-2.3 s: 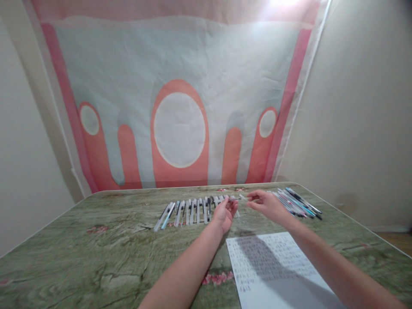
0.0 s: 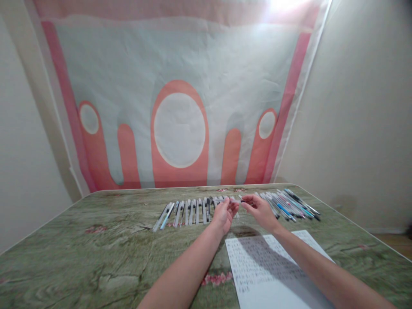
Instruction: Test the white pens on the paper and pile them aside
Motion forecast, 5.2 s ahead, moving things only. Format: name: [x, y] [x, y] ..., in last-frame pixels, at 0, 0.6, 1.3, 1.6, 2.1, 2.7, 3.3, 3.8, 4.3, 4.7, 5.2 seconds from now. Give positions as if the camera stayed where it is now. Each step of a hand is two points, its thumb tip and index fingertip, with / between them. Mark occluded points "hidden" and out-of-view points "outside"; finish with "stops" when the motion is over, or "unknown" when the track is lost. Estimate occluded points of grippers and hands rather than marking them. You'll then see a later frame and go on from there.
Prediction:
right hand: [243, 203]/[243, 200] [244, 204]/[242, 203] [245, 205]/[243, 204] [247, 199]/[243, 208] [246, 201]/[245, 206] [247, 200]/[246, 209] [247, 201]/[247, 209] [249, 198]/[249, 210] [250, 198]/[248, 210] [250, 199]/[252, 211] [249, 199]/[252, 208]

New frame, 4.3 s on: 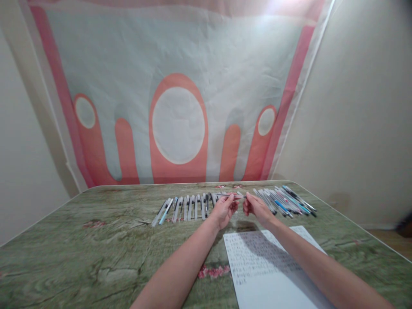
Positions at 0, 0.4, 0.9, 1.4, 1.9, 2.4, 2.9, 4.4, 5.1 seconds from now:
white pen with dark end: [232, 195] [232, 195] [233, 195] [241, 196] [272, 187] [278, 243] [277, 254] [291, 217] [246, 198]
handwritten sheet of paper: [277, 270] [277, 270] [277, 270] [277, 270] [284, 278] [291, 260] [291, 259] [298, 251] [293, 256]
left hand: [234, 195]/[236, 195] [235, 195]/[237, 194] [235, 196]/[237, 194] [241, 197]/[247, 197] [252, 262]/[255, 234] [253, 246]/[254, 230] [252, 245]/[254, 230] [251, 248]/[254, 231] [254, 240]/[252, 228]
right hand: [248, 194]/[246, 205] [249, 195]/[250, 206] [247, 195]/[250, 204] [247, 197]/[243, 190] [264, 183]/[268, 183] [257, 245]/[258, 249] [258, 255]/[262, 262] [269, 215]/[271, 218] [243, 194]/[240, 189]

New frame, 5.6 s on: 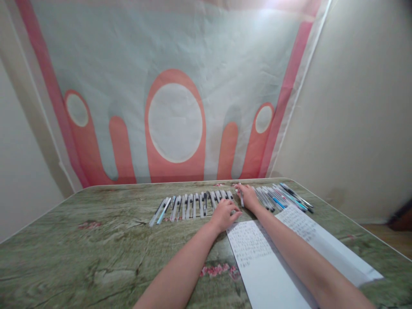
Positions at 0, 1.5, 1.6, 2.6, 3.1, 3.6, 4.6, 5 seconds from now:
left hand: [242, 214]/[240, 214] [228, 194]/[228, 196] [228, 193]/[228, 196] [225, 192]/[227, 194] [226, 193]/[227, 195] [223, 191]/[225, 194] [219, 189]/[221, 191] [220, 189]/[221, 191]
right hand: [240, 193]/[236, 188] [231, 193]/[229, 187] [230, 193]/[228, 187] [229, 190]/[227, 185] [229, 190]/[228, 187] [231, 187]/[227, 182] [227, 192]/[225, 193] [227, 192]/[225, 193]

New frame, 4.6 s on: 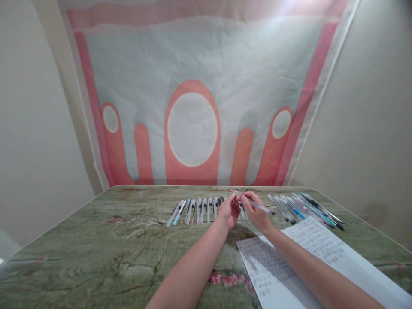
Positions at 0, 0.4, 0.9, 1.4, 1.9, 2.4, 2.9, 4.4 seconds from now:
white pen with dark end: [255, 204] [256, 204] [257, 202] [257, 203] [260, 202] [255, 209] [250, 217] hidden
left hand: [235, 194]/[237, 196] [235, 194]/[237, 196] [236, 194]/[239, 196] [231, 193]/[238, 196] [237, 196]/[237, 197] [233, 194]/[234, 194] [233, 194]/[232, 195] [228, 192]/[225, 191]
right hand: [244, 198]/[241, 198] [244, 197]/[241, 198] [245, 195]/[242, 196] [254, 202]/[250, 194] [259, 200]/[254, 192] [247, 204]/[243, 193] [242, 210]/[240, 208] [247, 201]/[247, 201]

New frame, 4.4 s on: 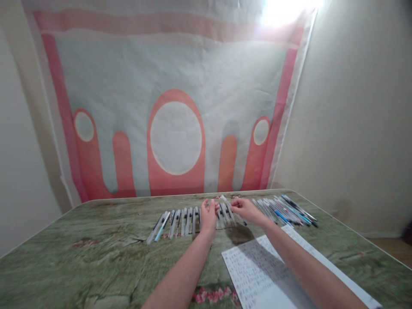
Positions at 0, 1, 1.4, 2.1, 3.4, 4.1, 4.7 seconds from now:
white pen with translucent barrel: [231, 214] [231, 214] [231, 213] [223, 206] [211, 202] [198, 206] [202, 205]
left hand: [212, 200]/[210, 199] [215, 205]/[213, 203] [217, 206]/[215, 203] [224, 206]/[225, 209] [216, 204]/[215, 204] [199, 203]/[201, 205] [204, 203]/[205, 205]
right hand: [231, 208]/[232, 209] [232, 216]/[234, 213] [234, 217]/[234, 214] [227, 212]/[229, 211] [236, 218]/[239, 221] [233, 204]/[237, 210] [233, 204]/[236, 209]

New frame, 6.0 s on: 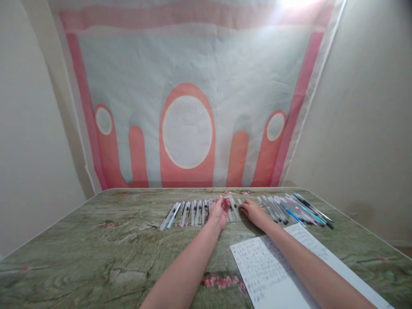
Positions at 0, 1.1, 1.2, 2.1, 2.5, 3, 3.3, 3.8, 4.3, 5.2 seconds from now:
left hand: [222, 196]/[223, 198] [225, 196]/[224, 200] [225, 196]/[224, 200] [226, 196]/[224, 198] [228, 197]/[226, 198] [227, 197]/[225, 199] [228, 197]/[226, 199] [228, 197]/[226, 199] [229, 197]/[227, 199] [231, 196]/[230, 197]
right hand: [242, 209]/[239, 209] [239, 201]/[235, 199] [238, 201]/[236, 199] [238, 201]/[236, 201] [240, 198]/[240, 207] [239, 201]/[239, 203] [241, 197]/[240, 207] [240, 199]/[240, 204] [239, 202]/[240, 205] [242, 197]/[239, 201]

